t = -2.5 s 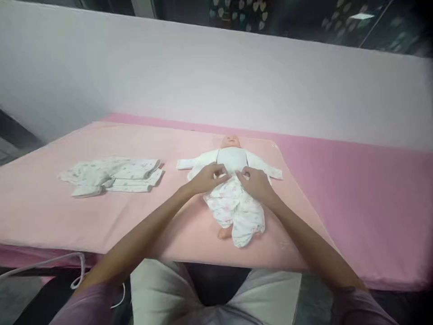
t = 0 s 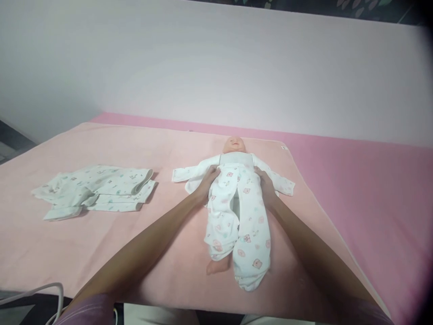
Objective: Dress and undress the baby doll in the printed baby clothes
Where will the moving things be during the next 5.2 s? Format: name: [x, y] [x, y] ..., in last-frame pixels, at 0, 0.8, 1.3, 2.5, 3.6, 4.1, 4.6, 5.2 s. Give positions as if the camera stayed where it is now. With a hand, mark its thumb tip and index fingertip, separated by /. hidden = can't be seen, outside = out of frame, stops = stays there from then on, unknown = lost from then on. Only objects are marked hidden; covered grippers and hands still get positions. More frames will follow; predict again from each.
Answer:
white floral baby pants: [238, 215] [240, 211] hidden [235, 207] [239, 218] [238, 228] [238, 215] [236, 225]
white floral baby shirt: [235, 162] [235, 162] [235, 162] [232, 164] [233, 171] stops

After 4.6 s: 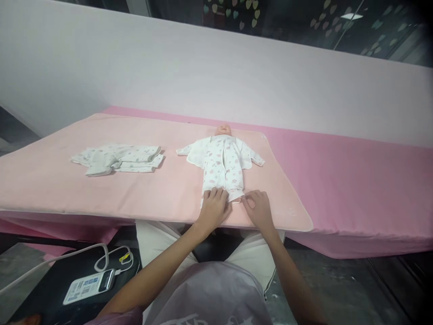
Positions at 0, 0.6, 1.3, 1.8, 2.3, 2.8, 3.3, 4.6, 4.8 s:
white floral baby pants: [223, 169] [222, 175] [222, 177] [222, 177] [223, 176] [223, 174] [222, 186] stops
left hand: [229, 202]/[229, 200] [196, 173]/[203, 167] [205, 167]/[204, 170] [204, 170]/[205, 172] [208, 170]/[209, 173] [212, 172]/[211, 169] [191, 159]/[185, 158] [201, 133]/[199, 137] [217, 157]/[217, 149]
right hand: [246, 198]/[245, 198] [250, 178]/[245, 173] [241, 168]/[239, 173] [242, 170]/[242, 172] [238, 177]/[232, 178] [236, 178]/[236, 180] [255, 163]/[260, 162] [249, 145]/[254, 152] [229, 157]/[230, 154]

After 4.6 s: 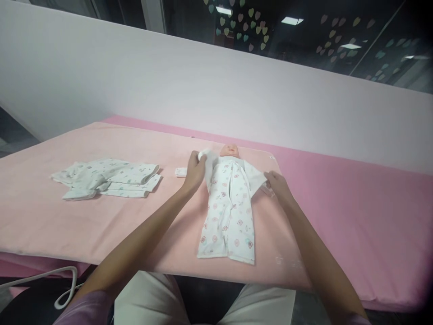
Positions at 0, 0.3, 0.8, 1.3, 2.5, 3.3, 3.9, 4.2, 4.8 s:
left hand: [207, 157]/[204, 161] [224, 187]/[225, 177] [203, 202]/[206, 199] [223, 159]/[223, 156] [232, 171]/[229, 173] [234, 169]/[226, 172] [233, 170]/[229, 174] stops
right hand: [262, 173]/[266, 181] [238, 188]/[240, 183] [253, 206]/[253, 208] [244, 157]/[250, 166] [237, 174]/[239, 173] [236, 174]/[238, 172] [236, 170]/[237, 171] [236, 172]/[234, 170] [235, 173]/[233, 170]

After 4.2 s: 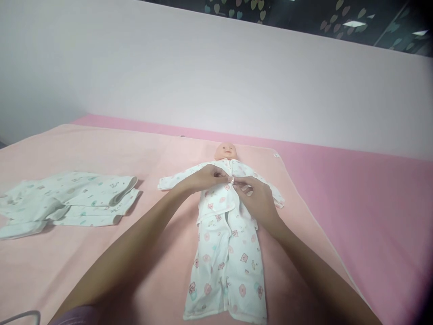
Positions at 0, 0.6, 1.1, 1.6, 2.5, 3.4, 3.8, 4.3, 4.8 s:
left hand: [233, 182]/[227, 187] [234, 184]/[230, 187] [235, 183]/[229, 185] [230, 173]/[224, 174] [230, 173]/[227, 175] [234, 169]/[223, 175] [231, 169]/[226, 169] [225, 158]/[226, 160] [227, 156]/[228, 158]
right hand: [236, 185]/[232, 182] [234, 185]/[232, 181] [239, 181]/[238, 185] [235, 174]/[236, 172] [234, 167]/[236, 165] [232, 169]/[235, 166] [236, 168]/[236, 165] [234, 160]/[235, 160] [231, 157]/[232, 159]

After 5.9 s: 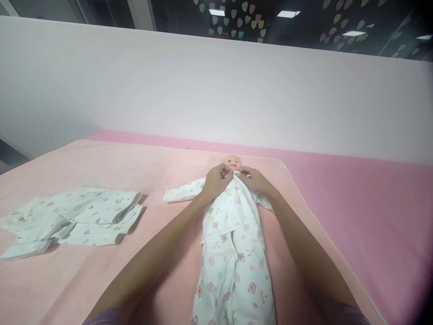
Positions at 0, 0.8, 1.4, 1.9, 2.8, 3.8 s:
white floral baby pants: [234, 276] [234, 276] [234, 276] [234, 276] [237, 269] [240, 262]
baby doll: [232, 207] [232, 207] [232, 207] [232, 207] [232, 207] [234, 217]
left hand: [233, 172]/[231, 175] [233, 173]/[225, 174] [227, 184]/[233, 180] [229, 199]/[234, 190] [202, 284]/[192, 276] outside/[196, 287]
right hand: [236, 174]/[235, 175] [236, 174]/[237, 175] [234, 194]/[241, 192] [240, 231]/[238, 227] [273, 283]/[280, 276] [294, 312]/[273, 279]

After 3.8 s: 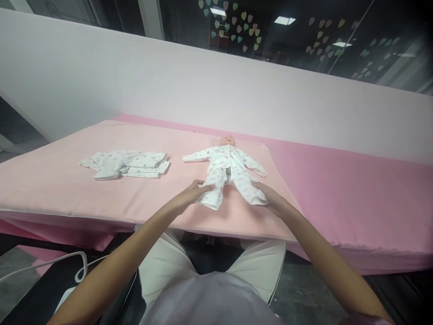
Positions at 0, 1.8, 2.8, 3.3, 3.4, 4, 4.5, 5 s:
white floral baby pants: [230, 185] [224, 200] stops
right hand: [250, 182]/[245, 182] [246, 173]/[247, 181] [246, 174]/[247, 180] [246, 174]/[248, 179] [249, 172]/[250, 177] [263, 170]/[264, 172] [268, 168]/[272, 169] [268, 167]/[270, 166]

